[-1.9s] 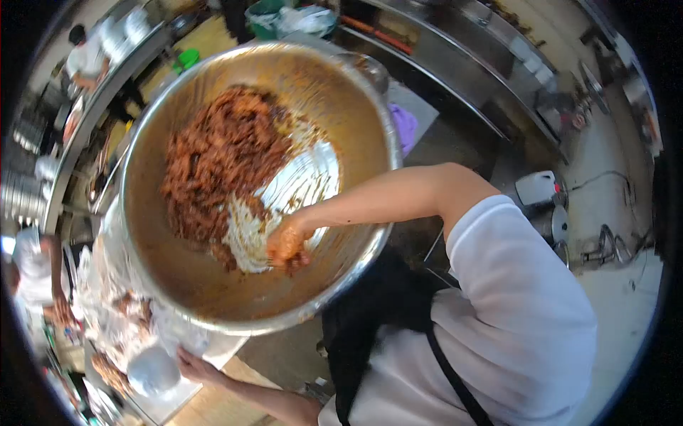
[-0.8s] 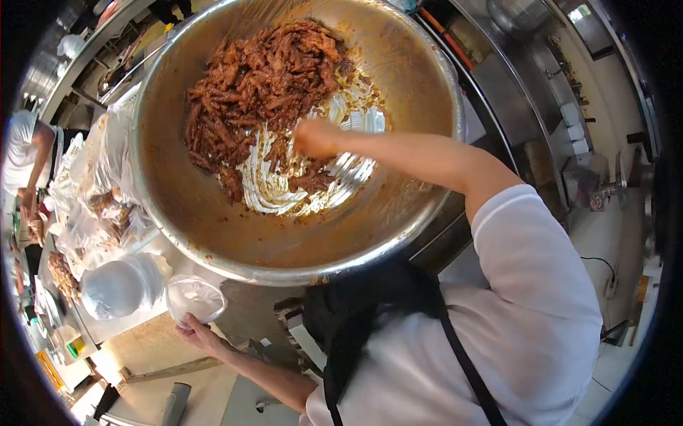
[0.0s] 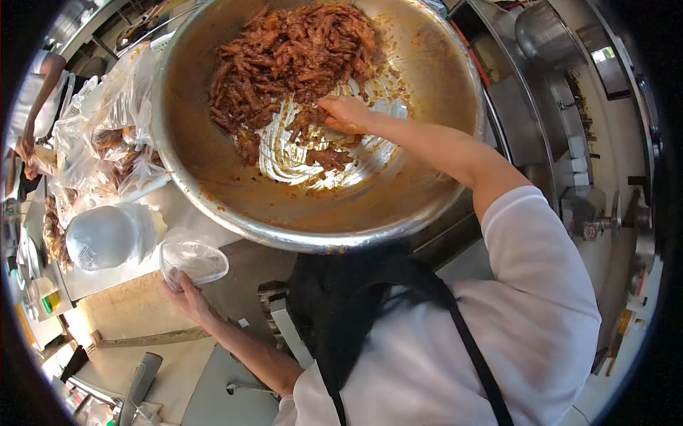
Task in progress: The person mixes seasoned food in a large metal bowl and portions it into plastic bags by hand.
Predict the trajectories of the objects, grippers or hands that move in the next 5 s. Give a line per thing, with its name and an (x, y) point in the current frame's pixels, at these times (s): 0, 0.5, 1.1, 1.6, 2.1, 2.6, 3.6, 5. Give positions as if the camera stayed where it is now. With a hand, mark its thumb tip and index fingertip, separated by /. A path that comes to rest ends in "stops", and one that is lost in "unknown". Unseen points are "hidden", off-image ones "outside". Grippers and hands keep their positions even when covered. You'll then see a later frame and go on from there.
clear plastic bag: (194, 261) (196, 262) (187, 264) (186, 256) (168, 274) (81, 213) hidden hidden
handful of seasoned chicken feet: (330, 159) (337, 188) (358, 119) (307, 192) (184, 251) (113, 221) hidden hidden
left hand: (175, 271)/(176, 270) (171, 276)/(173, 275) (163, 279)/(163, 272) (159, 276)/(156, 266) (152, 280)/(145, 266) (24, 214)/(27, 204) (77, 245)/(68, 242) (226, 240)/(202, 232)
right hand: (332, 123)/(321, 109) (337, 199)/(335, 179) (345, 99)/(341, 115) (291, 195)/(293, 181) (152, 253)/(160, 264) (203, 111)/(201, 110) (258, 106)/(274, 103) (282, 108)/(287, 98)

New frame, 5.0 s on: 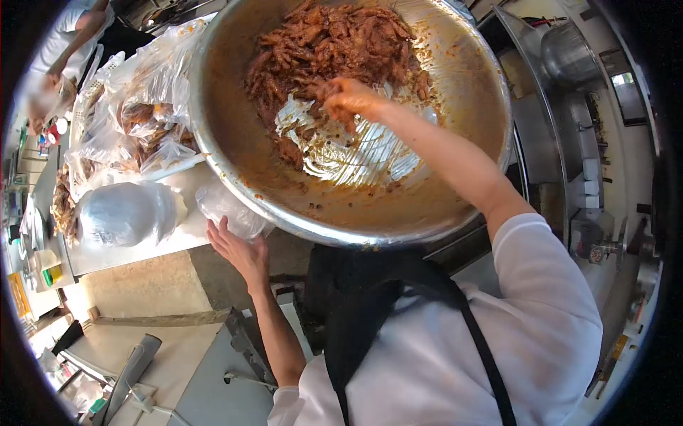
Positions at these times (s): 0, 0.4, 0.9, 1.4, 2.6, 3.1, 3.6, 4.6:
clear plastic bag: (232, 211) (237, 234) (243, 236) (227, 235) (230, 250) (235, 251) (233, 249) (216, 221)
handful of seasoned chicken feet: hidden hidden hidden hidden (282, 156) (343, 184) (352, 185) (422, 156)
left hand: (253, 228)/(229, 218) (217, 250)/(212, 246) (221, 248)/(218, 246) (204, 247)/(200, 242) (202, 269)/(192, 266) (208, 269)/(198, 261) (205, 269)/(203, 265) (187, 236)/(190, 233)
right hand: (323, 102)/(327, 93) (344, 125)/(338, 116) (359, 129)/(365, 126) (518, 51)/(516, 52) (291, 157)/(283, 138) (348, 200)/(340, 180) (353, 194)/(356, 180) (411, 163)/(419, 161)

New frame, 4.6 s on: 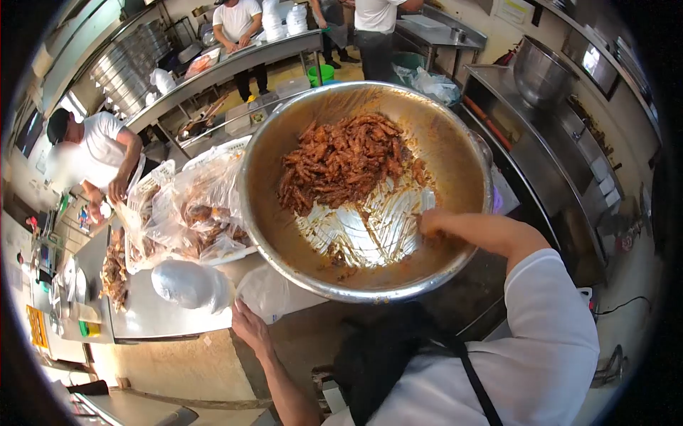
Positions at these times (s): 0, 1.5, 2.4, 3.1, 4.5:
clear plastic bag: (264, 293) (170, 201) hidden hidden hidden
clear plastic bag: hidden hidden hidden (132, 334) (247, 280)
handful of seasoned chicken feet: hidden hidden (345, 246) (345, 246) (329, 269)
left hand: (241, 301)/(243, 301) (178, 215)/(179, 218) (118, 275)/(118, 270) (91, 312)/(83, 310) (231, 299)/(226, 296)
right hand: (419, 237)/(426, 234) (332, 210)/(332, 201) (383, 218)/(373, 204) (359, 213)/(362, 205) (305, 266)/(311, 275)

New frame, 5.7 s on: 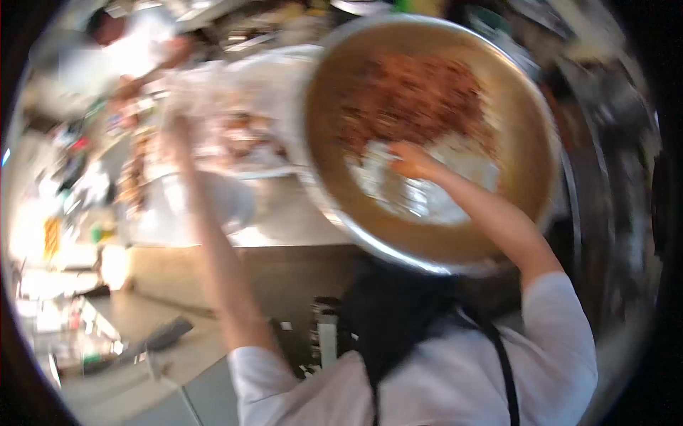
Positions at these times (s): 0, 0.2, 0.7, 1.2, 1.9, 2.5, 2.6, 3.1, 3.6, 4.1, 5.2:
clear plastic bag: (197, 106) (194, 123) (188, 133) (188, 133) (188, 133) (188, 133) (188, 133) (188, 133) (188, 133) (188, 133) hidden
left hand: (168, 117)/(168, 116) (220, 138)/(210, 138) (196, 180)/(178, 174) (184, 176)/(181, 176) (187, 179)/(181, 178) (187, 178)/(181, 178) (187, 178)/(181, 178) (187, 178)/(182, 178) (189, 178)/(180, 175) (208, 189)/(191, 180) (144, 230)/(153, 221)
right hand: (392, 164)/(393, 154) (358, 142)/(352, 119) (383, 140)/(372, 124) (390, 167)/(383, 154) (382, 171)/(382, 160) (383, 170)/(379, 163) (383, 170)/(379, 163) (382, 170)/(379, 162) (384, 170)/(378, 161) (389, 159)/(385, 149) (405, 145)/(409, 139)

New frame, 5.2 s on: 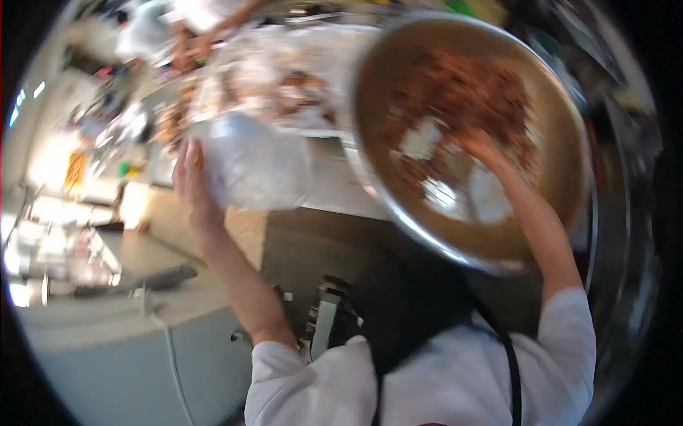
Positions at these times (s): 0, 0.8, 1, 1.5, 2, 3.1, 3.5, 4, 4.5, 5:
clear plastic bag: (261, 168) (342, 176) (337, 194) (335, 191) (322, 187) (253, 50) hidden hidden hidden hidden
handful of seasoned chicken feet: (420, 173) (420, 173) (421, 192) (422, 202) (391, 176) (262, 46) hidden hidden hidden hidden
left hand: (186, 144)/(196, 140) (338, 193)/(330, 182) (316, 196)/(312, 194) (306, 190)/(295, 179) (289, 187)/(284, 181) (225, 58)/(228, 60) (269, 80)/(264, 73) (207, 107)/(200, 103) (230, 104)/(218, 101) (171, 174)/(168, 167)
right hand: (449, 137)/(454, 133) (427, 159)/(430, 144) (411, 198)/(415, 183) (412, 196)/(418, 190) (383, 149)/(377, 170) (452, 143)/(457, 134) (448, 157)/(449, 155) (511, 168)/(511, 167) (600, 136)/(602, 130) (501, 167)/(503, 158)

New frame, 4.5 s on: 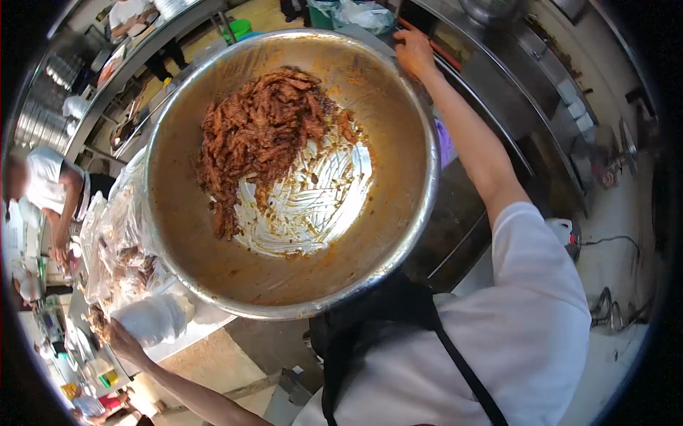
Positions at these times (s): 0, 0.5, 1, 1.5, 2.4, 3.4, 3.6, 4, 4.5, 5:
clear plastic bag: hidden (170, 387) (217, 308) (204, 307) (200, 329) (188, 329) (183, 345) (158, 337) (80, 300) hidden
handful of seasoned chicken feet: hidden hidden (243, 207) (266, 265) (300, 257) (186, 322) (190, 330) (179, 347) hidden hidden
left hand: (110, 317)/(104, 317) (125, 394)/(121, 387) (188, 305)/(177, 307) (214, 322)/(203, 325) (187, 345)/(191, 340) (176, 349)/(181, 343) (173, 353)/(171, 345) (113, 327)/(115, 323) (92, 325)/(81, 330) (52, 246)/(31, 238)
right hand: (399, 41)/(397, 34) (328, 162)/(324, 151) (247, 210)/(239, 194) (266, 275)/(256, 265) (292, 266)/(296, 258) (157, 310)/(168, 326) (171, 320)/(177, 332) (142, 287)/(146, 282) (267, 175)/(272, 168) (314, 183)/(306, 145)

